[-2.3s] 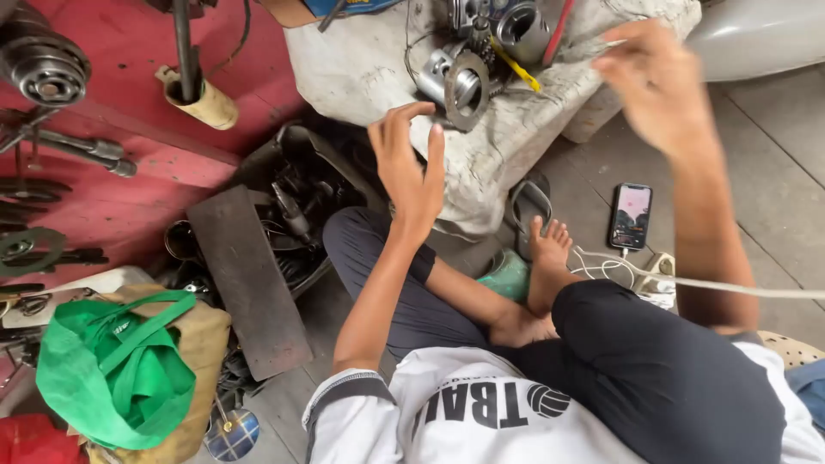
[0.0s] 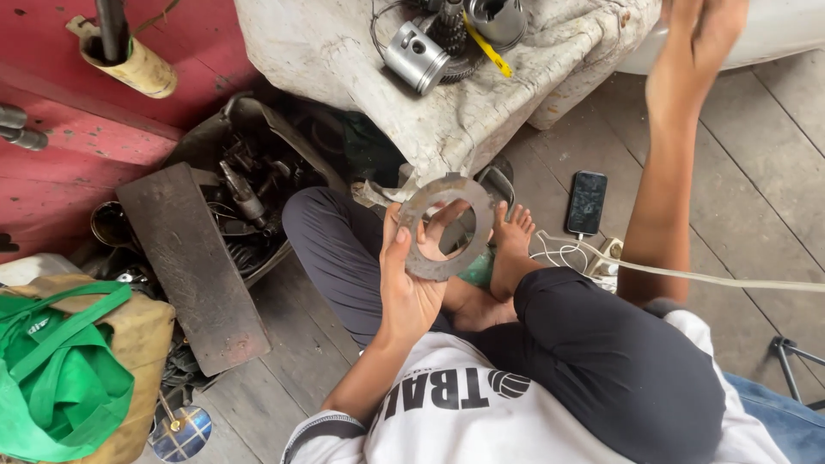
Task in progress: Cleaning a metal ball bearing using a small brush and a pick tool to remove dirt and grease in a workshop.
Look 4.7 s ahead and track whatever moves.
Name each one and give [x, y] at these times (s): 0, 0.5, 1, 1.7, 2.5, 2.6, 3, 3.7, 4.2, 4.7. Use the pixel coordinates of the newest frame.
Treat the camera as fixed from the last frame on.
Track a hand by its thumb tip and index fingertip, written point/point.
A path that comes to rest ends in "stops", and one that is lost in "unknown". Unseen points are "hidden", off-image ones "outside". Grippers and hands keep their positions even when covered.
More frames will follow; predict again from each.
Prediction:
flat metal ring washer: [446, 228] [468, 213] [479, 220] [486, 237] [486, 249] [491, 245] [474, 249] [485, 249] [481, 239] [471, 231]
small red-handled brush: hidden [516, 194] [517, 204] [528, 184] [514, 202] [533, 167] [500, 222] [525, 197] [543, 177] [522, 172]
left hand: [406, 224]/[415, 223] [421, 212]/[436, 200] [447, 213]/[477, 162] [448, 220]/[483, 175] [450, 211]/[492, 173] [448, 208]/[492, 168] [460, 214]/[492, 171] [457, 223]/[479, 178] [451, 212]/[475, 171] [445, 210]/[477, 165]

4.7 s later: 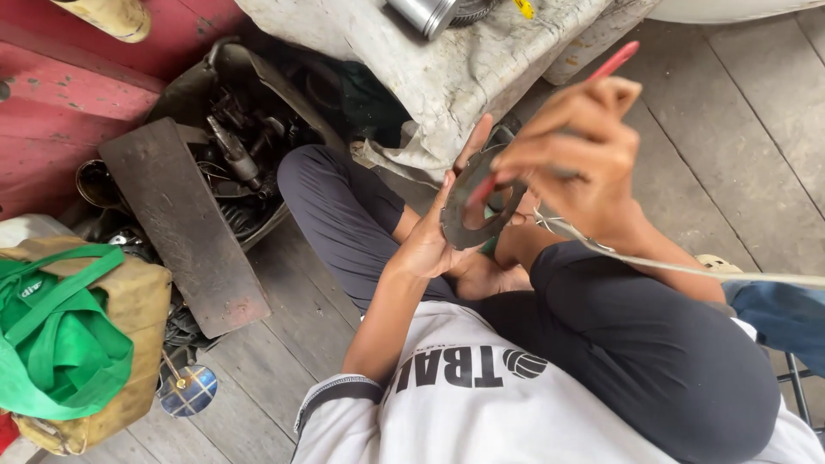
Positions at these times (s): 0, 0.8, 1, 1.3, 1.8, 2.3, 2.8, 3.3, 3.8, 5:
flat metal ring washer: [482, 197] [510, 29] [509, 36] [506, 45] [517, 38] stops
small red-handled brush: [541, 129] [605, 124] [606, 125] [604, 123] [604, 122] [653, 100] [758, 155] [813, 312] [761, 263] [627, 161]
metal ball bearing: hidden hidden hidden hidden hidden hidden [545, 201] [597, 206] [617, 201] [586, 161]
left hand: [455, 171]/[491, 124] [546, 43]/outside [547, 33]/[557, 2] [501, 44]/outside [128, 26]/[62, 13] [199, 80]/[141, 38] [519, 215]/[542, 158] [578, 221]/[601, 162] [604, 237]/[623, 164] [582, 183]/[586, 121]
right hand: [486, 176]/[492, 179] [575, 130]/[587, 124] [578, 132]/[589, 124] [579, 128]/[585, 122] [576, 127]/[586, 119] [667, 88]/[657, 84] [824, 166]/[782, 151] outside [717, 268]/[745, 231] [631, 189]/[622, 179]

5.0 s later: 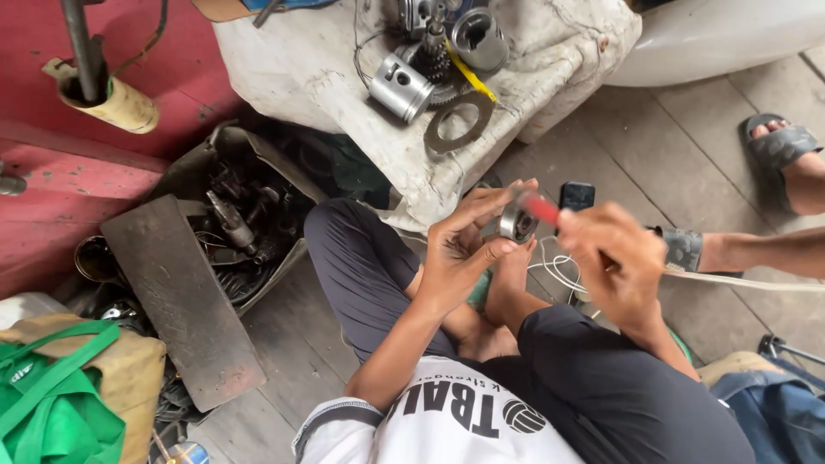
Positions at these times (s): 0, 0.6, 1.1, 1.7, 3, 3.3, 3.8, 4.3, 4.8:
small red-handled brush: [557, 217] [552, 205] [528, 243] [537, 250] [536, 206] [538, 221] [528, 244] [526, 250] [542, 221]
metal ball bearing: [520, 219] [506, 213] [506, 213] [507, 225] [488, 221] [496, 220] [502, 217] [497, 218] [494, 220]
left hand: [518, 239]/[516, 184] [502, 236]/[500, 181] [498, 243]/[495, 185] [503, 249]/[498, 196] [490, 249]/[475, 196] [496, 253]/[483, 197] stops
right hand: [563, 241]/[555, 232] [561, 235]/[554, 219] [557, 246]/[547, 228] [566, 246]/[550, 236] [556, 234]/[544, 220] [557, 246]/[545, 226] [550, 257]/[541, 236] [555, 253]/[544, 237] [562, 243]/[552, 224]

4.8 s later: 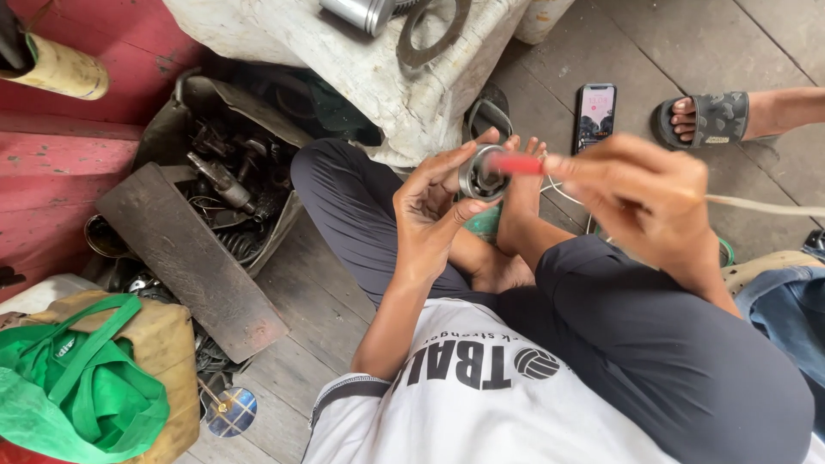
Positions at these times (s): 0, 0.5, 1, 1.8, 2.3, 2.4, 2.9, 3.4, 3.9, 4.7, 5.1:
small red-handled brush: [541, 165] [537, 158] [515, 196] [540, 154] [529, 186] [535, 182] [564, 169] [571, 180] [554, 205] [557, 169] [542, 191]
metal ball bearing: [485, 173] [475, 170] [485, 169] [479, 172] [494, 179] [494, 180] [502, 194] [505, 204] [504, 201] [498, 192] [492, 180]
left hand: [491, 211]/[472, 151] [481, 207]/[460, 145] [485, 206]/[467, 148] [485, 209]/[465, 146] [489, 201]/[484, 143] [488, 200]/[485, 142] [492, 214]/[490, 163] [506, 231]/[492, 177] [509, 234]/[491, 174] [504, 232]/[493, 166] [503, 211]/[493, 153]
right hand: [568, 186]/[553, 167] [554, 193]/[539, 177] [555, 199]/[536, 182] [557, 187]/[544, 174] [559, 193]/[542, 194] [571, 184]/[549, 189] [589, 182]/[568, 180] [595, 203]/[578, 209] [589, 199]/[569, 196] [575, 201]/[561, 177] [571, 202]/[556, 182]

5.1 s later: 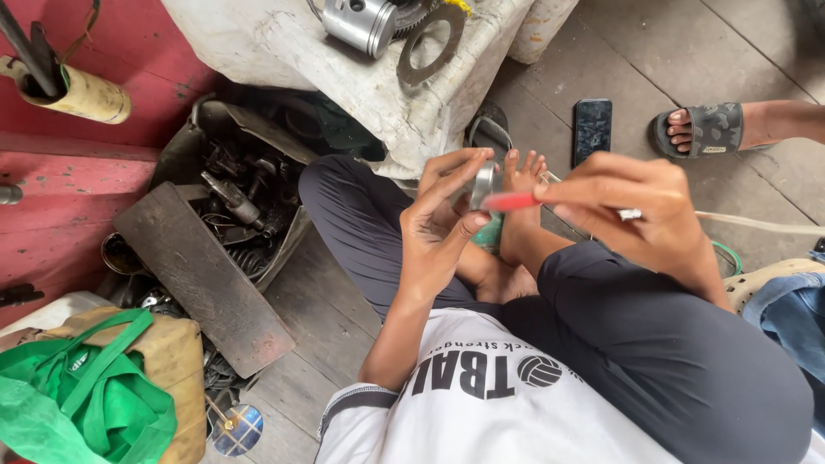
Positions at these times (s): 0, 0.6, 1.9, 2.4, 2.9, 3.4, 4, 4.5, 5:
small red-handled brush: [532, 198] [539, 177] [513, 210] [547, 187] [518, 207] [537, 192] [530, 203] [539, 187] [570, 174]
metal ball bearing: [483, 188] [477, 191] [483, 198] [482, 199] [485, 200] [492, 200] [490, 194] [487, 192] [515, 188]
left hand: [495, 218]/[484, 162] [486, 227]/[429, 134] [504, 220]/[457, 198] [498, 223]/[421, 187] [507, 226]/[416, 179] [507, 228]/[412, 166] [507, 216]/[431, 163] [500, 214]/[415, 183] [522, 208]/[442, 165]
right hand: [561, 209]/[545, 189] [563, 198]/[547, 178] [556, 218]/[535, 209] [577, 191]/[556, 182] [560, 207]/[541, 199] [565, 201]/[545, 194] [568, 200]/[548, 190] [572, 197]/[554, 184] [597, 195]/[582, 177]

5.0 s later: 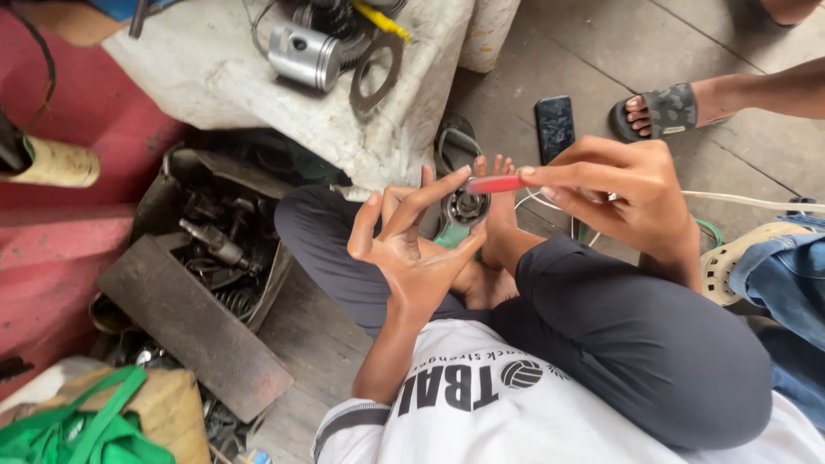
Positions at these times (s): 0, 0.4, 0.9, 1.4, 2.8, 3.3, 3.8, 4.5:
small red-handled brush: [520, 182] [580, 207] [598, 196] [614, 170] [626, 144] [629, 134] [635, 131] hidden
metal ball bearing: [465, 204] [523, 199] [539, 203] [557, 218] [583, 186] [581, 177] [587, 175] hidden
left hand: [481, 219]/[386, 194] [526, 231]/[506, 175] [538, 215]/[464, 185] [566, 233]/[528, 198] unknown
right hand: [549, 198]/[530, 184] [615, 218]/[592, 204] [629, 211]/[613, 194] [580, 215]/[583, 186] [599, 190]/[591, 176] [599, 181]/[595, 170] [609, 187]/[603, 161] [459, 62]/[465, 66]

